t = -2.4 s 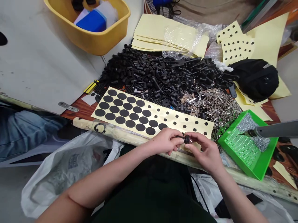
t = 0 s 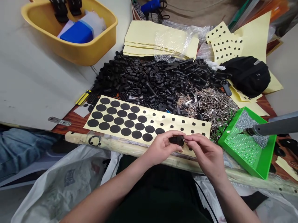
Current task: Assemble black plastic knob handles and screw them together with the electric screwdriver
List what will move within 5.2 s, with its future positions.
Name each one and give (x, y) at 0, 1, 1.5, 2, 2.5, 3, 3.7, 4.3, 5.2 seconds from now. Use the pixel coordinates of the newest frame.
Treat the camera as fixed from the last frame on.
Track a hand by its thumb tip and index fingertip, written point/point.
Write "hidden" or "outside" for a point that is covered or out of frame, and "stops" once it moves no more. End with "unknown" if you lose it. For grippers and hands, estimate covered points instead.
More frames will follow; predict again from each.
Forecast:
black plastic knob stem with round flange: (177, 141) (178, 140) (178, 140) (179, 143) (177, 139) (176, 138) (175, 138) (174, 134) (175, 134)
left hand: (183, 149)/(186, 137) (182, 146)/(189, 139) (185, 152)/(184, 134) (184, 149)/(186, 140) (181, 146)/(183, 136) (180, 145)/(183, 136) (178, 144)/(182, 135) (178, 140)/(179, 129) (180, 141)/(179, 129)
right hand: (189, 141)/(185, 139) (186, 140)/(183, 139) (186, 143)/(183, 142) (186, 148)/(184, 148) (185, 143)/(184, 146) (183, 141)/(184, 148) (180, 140)/(184, 148) (182, 138)/(181, 135) (183, 137)/(182, 138)

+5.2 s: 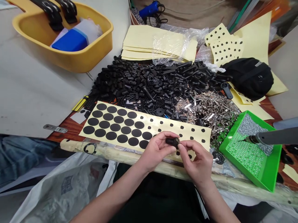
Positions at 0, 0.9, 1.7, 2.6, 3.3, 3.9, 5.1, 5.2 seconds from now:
black plastic knob stem with round flange: (173, 142) (177, 147) (177, 148) (178, 148) (175, 149) (179, 147) (178, 150) (178, 150)
left hand: (178, 149)/(177, 137) (179, 151)/(176, 147) (180, 153)/(174, 148) (182, 152)/(178, 144) (181, 157)/(183, 145) (179, 151)/(180, 144) (178, 155)/(175, 151) (179, 155)/(175, 150)
right hand: (181, 145)/(180, 146) (178, 152)/(180, 144) (177, 153)/(179, 146) (186, 149)/(185, 149) (183, 150)/(182, 154) (181, 153)/(184, 147) (179, 154)/(179, 146) (179, 155)/(179, 147)

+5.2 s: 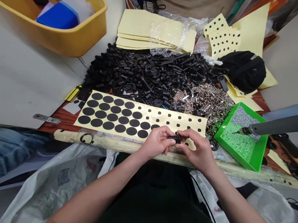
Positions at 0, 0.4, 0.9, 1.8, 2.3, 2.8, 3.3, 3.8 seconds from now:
right hand: (177, 143)/(177, 135) (173, 144)/(178, 136) (179, 143)/(181, 131) (175, 144)/(176, 136) (176, 143)/(177, 135) (173, 144)/(175, 141) (180, 146)/(177, 135) (181, 142)/(178, 130)

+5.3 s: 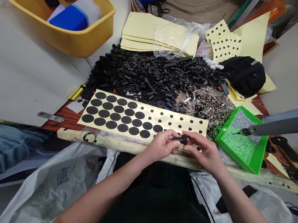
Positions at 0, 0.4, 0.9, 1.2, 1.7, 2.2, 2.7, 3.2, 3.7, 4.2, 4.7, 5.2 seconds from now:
black plastic knob stem with round flange: (182, 139) (182, 141) (181, 141) (181, 140) (183, 142) (181, 141) (183, 140) (189, 143) (187, 143) (201, 146) (214, 148) (223, 143)
left hand: (181, 143)/(181, 141) (180, 144)/(181, 143) (179, 142)/(179, 143) (180, 142)/(179, 143) (180, 142)/(180, 143) (179, 142)/(181, 146) (181, 142)/(182, 142) (185, 146)/(187, 149) (183, 147)/(185, 149) (199, 154)/(198, 156) (207, 151)/(211, 150) (221, 149)/(212, 150)
right hand: (184, 145)/(182, 132) (184, 144)/(181, 135) (180, 145)/(180, 137) (180, 145)/(179, 136) (183, 146)/(182, 131) (181, 144)/(180, 143) (184, 145)/(183, 137) (193, 146)/(190, 138) (188, 144)/(188, 140) (201, 153)/(201, 142) (217, 150)/(218, 143) (232, 139)/(223, 133)

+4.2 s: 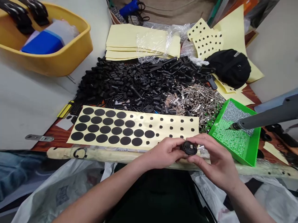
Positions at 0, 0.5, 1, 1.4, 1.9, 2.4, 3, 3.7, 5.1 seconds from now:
black plastic knob stem with round flange: (189, 147) (204, 147) (212, 140) (205, 139) (204, 141) (197, 144) (196, 144) (202, 142) (182, 132)
left hand: (188, 155)/(187, 158) (198, 150)/(203, 149) (211, 146)/(202, 149) (207, 146)/(196, 149) (204, 146)/(197, 151) (196, 147)/(190, 154) (194, 148)/(194, 153) (202, 143)/(198, 154) (189, 143)/(189, 127)
right hand: (188, 155)/(187, 144) (206, 149)/(206, 141) (220, 135)/(210, 130) (211, 138)/(205, 130) (209, 144)/(202, 135) (196, 148)/(194, 139) (199, 148)/(196, 137) (215, 142)/(206, 132) unknown

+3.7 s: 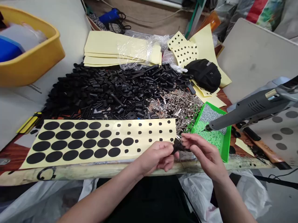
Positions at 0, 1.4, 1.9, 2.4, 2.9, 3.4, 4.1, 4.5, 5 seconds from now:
black plastic knob stem with round flange: (179, 146) (162, 138) (162, 126) (162, 114) (171, 108) (168, 136) (167, 134) (168, 133) (171, 133)
black plastic lever handle: hidden hidden hidden hidden (145, 73) (152, 141) (160, 144) (164, 137) (166, 136)
left hand: (178, 147)/(177, 158) (169, 148)/(170, 132) (153, 105)/(154, 98) (167, 76)/(163, 76) (146, 76)/(145, 68) (158, 135)/(159, 128) (166, 133)/(166, 128) (168, 139)/(165, 125) (170, 139)/(168, 124)

